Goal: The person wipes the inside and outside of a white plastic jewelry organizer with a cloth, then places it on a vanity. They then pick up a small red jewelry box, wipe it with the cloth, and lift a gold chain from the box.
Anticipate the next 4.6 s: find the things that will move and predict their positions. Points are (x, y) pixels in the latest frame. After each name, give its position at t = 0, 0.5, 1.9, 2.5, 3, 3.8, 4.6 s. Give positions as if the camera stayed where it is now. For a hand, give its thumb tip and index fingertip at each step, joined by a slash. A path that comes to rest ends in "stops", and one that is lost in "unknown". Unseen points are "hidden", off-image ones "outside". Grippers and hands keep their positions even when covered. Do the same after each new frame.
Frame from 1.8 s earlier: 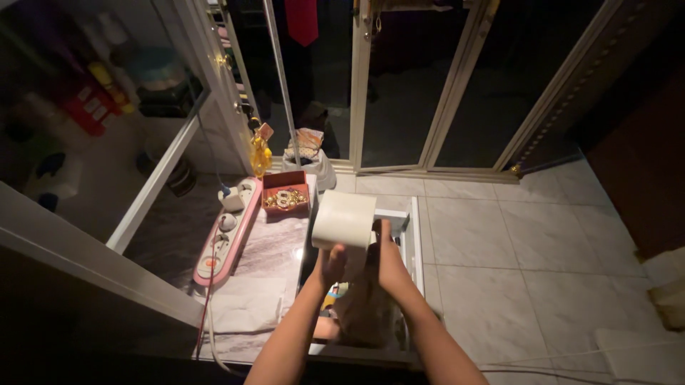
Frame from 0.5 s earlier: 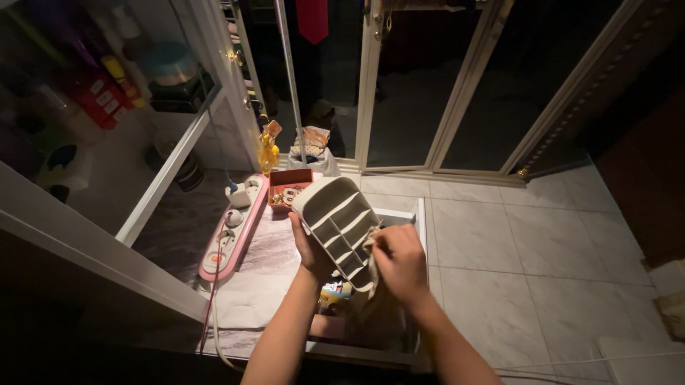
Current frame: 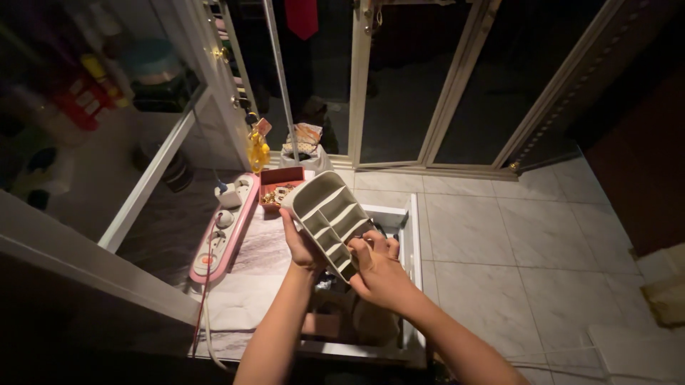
beige cloth: (375, 319) (375, 312) (371, 320) (382, 291) (363, 319) (359, 319) (370, 304)
left hand: (284, 211)/(323, 196) (278, 209)/(313, 193) (281, 215)/(321, 196) (270, 209)/(307, 192) (274, 213)/(308, 194) (270, 213)/(310, 191) (279, 216)/(314, 196)
right hand: (355, 275)/(349, 249) (361, 273)/(355, 246) (363, 273)/(352, 250) (399, 240)/(402, 234) (350, 259)/(344, 249) (347, 275)/(349, 251) (359, 251)/(347, 239)

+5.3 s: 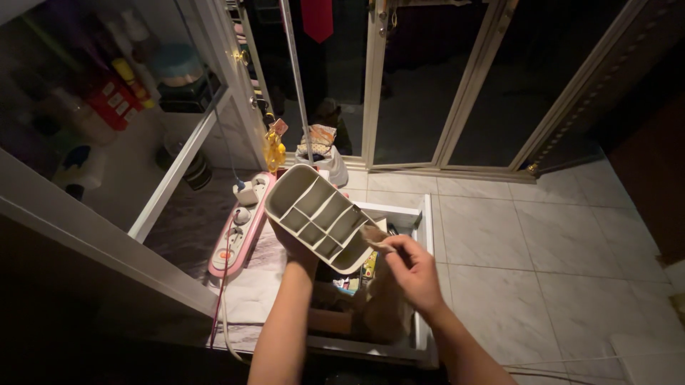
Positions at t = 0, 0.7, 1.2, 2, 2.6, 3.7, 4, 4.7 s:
white plastic compartment organizer: (322, 219) (318, 219) (315, 217) (335, 217) (343, 224) (374, 207) (380, 221) (380, 220)
beige cloth: (383, 299) (368, 297) (374, 299) (375, 299) (380, 309) (357, 301) (359, 316) (350, 310)
left hand: (276, 225)/(304, 204) (245, 253)/(268, 232) (272, 212)/(293, 191) (310, 252)/(335, 237) (299, 221)/(341, 203) (340, 215)/(339, 214) (345, 220)/(347, 219) (348, 223)/(345, 217)
right hand: (388, 254)/(381, 246) (374, 305)/(370, 281) (385, 289)/(382, 292) (361, 253)/(367, 245) (353, 295)/(366, 282) (326, 260)/(332, 252) (320, 268)/(330, 262) (329, 277)/(342, 276)

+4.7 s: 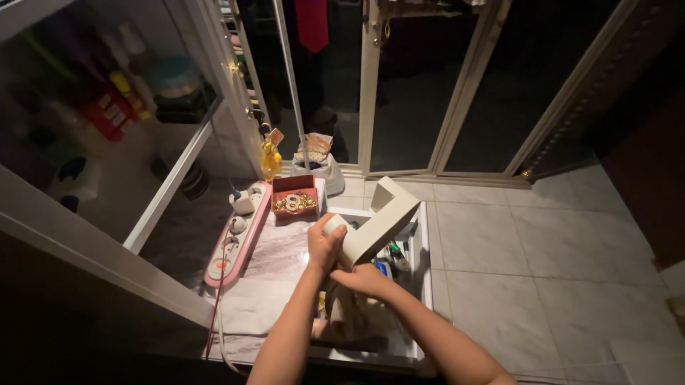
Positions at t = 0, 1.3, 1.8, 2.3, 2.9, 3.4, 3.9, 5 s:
white plastic compartment organizer: (377, 222) (372, 240) (354, 231) (360, 243) (366, 243) (366, 247) (361, 245) (361, 238)
beige cloth: (348, 312) (368, 318) (386, 273) (418, 260) (386, 313) (395, 317) (386, 310) (381, 300)
left hand: (345, 226)/(342, 221) (351, 228)/(351, 214) (324, 206)/(331, 210) (333, 209)/(345, 215) (354, 221)/(355, 225) (355, 224)/(356, 232) (348, 220)/(348, 227) (348, 216)/(345, 223)
right hand: (327, 279)/(340, 279) (332, 281)/(343, 276) (379, 279)/(377, 258) (409, 223)/(426, 202) (359, 299)/(362, 272) (352, 297)/(366, 269) (358, 291)/(355, 268) (347, 277)/(336, 236)

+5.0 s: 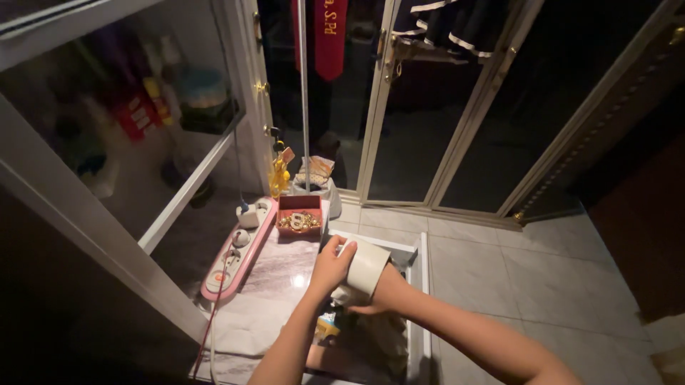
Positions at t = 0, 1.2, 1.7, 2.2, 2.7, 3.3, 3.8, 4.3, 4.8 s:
white plastic compartment organizer: (364, 266) (362, 266) (370, 267) (360, 260) (360, 265) (361, 267) (368, 273) (354, 255) (366, 256)
beige cloth: (380, 332) (381, 335) (388, 340) (398, 333) (396, 343) (382, 341) (382, 349) (399, 318) hidden
left hand: (353, 243)/(348, 249) (348, 242)/(347, 244) (351, 242)/(352, 245) (345, 239)/(345, 245) (347, 240)/(346, 244) (349, 243)/(347, 243) (357, 250)/(355, 249) (337, 236)/(336, 236) (313, 229)/(327, 228)
right hand: (347, 305)/(340, 262) (360, 294)/(362, 293) (340, 314)/(353, 277) (339, 318)/(356, 285) (341, 324)/(366, 300) (346, 312)/(350, 281) (350, 284)/(355, 265) (429, 248)/(432, 238) unknown

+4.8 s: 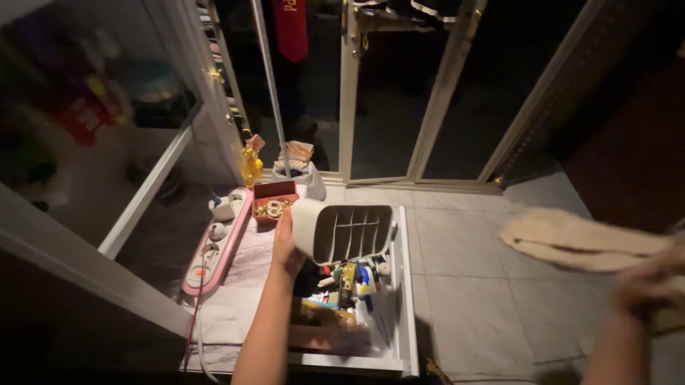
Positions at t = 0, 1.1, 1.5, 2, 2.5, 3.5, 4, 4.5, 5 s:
white plastic compartment organizer: (342, 231) (345, 227) (355, 221) (343, 209) (335, 246) (236, 254) (238, 256) (230, 264) (230, 264)
beige cloth: hidden (368, 238) (383, 257) (382, 263) (396, 284) (414, 277) (419, 280) (407, 277) (372, 309)
left hand: (286, 210)/(301, 208) (322, 219)/(335, 213) (343, 235)/(338, 213) (338, 240)/(326, 210) (280, 310)/(233, 253) (260, 292)/(199, 291) (265, 294)/(211, 297) (315, 285)/(255, 287) (366, 287)/(359, 276)

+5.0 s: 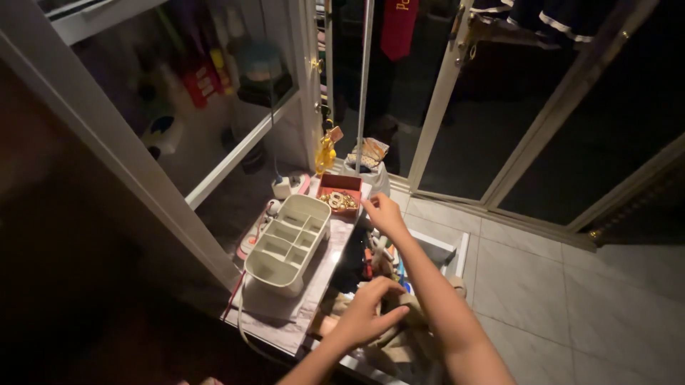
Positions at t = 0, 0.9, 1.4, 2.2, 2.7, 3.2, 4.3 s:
beige cloth: (407, 332) (403, 317) (435, 313) (420, 308) (419, 314) (420, 280) (403, 285)
small red jewelry box: (339, 196) (385, 231) (376, 241) (388, 262) (388, 262) (391, 263) (380, 244)
gold chain jewelry: (338, 201) (384, 240) (372, 248) (385, 270) (385, 271) (385, 271) (375, 251)
left hand: (407, 309)/(402, 295) (370, 230)/(367, 226) (379, 236)/(367, 230) (388, 266)/(374, 248) (387, 269)/(373, 247) (385, 269)/(375, 247) (378, 242)/(361, 234)
right hand: (362, 201)/(369, 201) (408, 245)/(408, 241) (381, 330)/(386, 326) (400, 261)/(395, 257) (402, 268)/(398, 270) (455, 243)/(454, 232) (419, 265)/(426, 250)

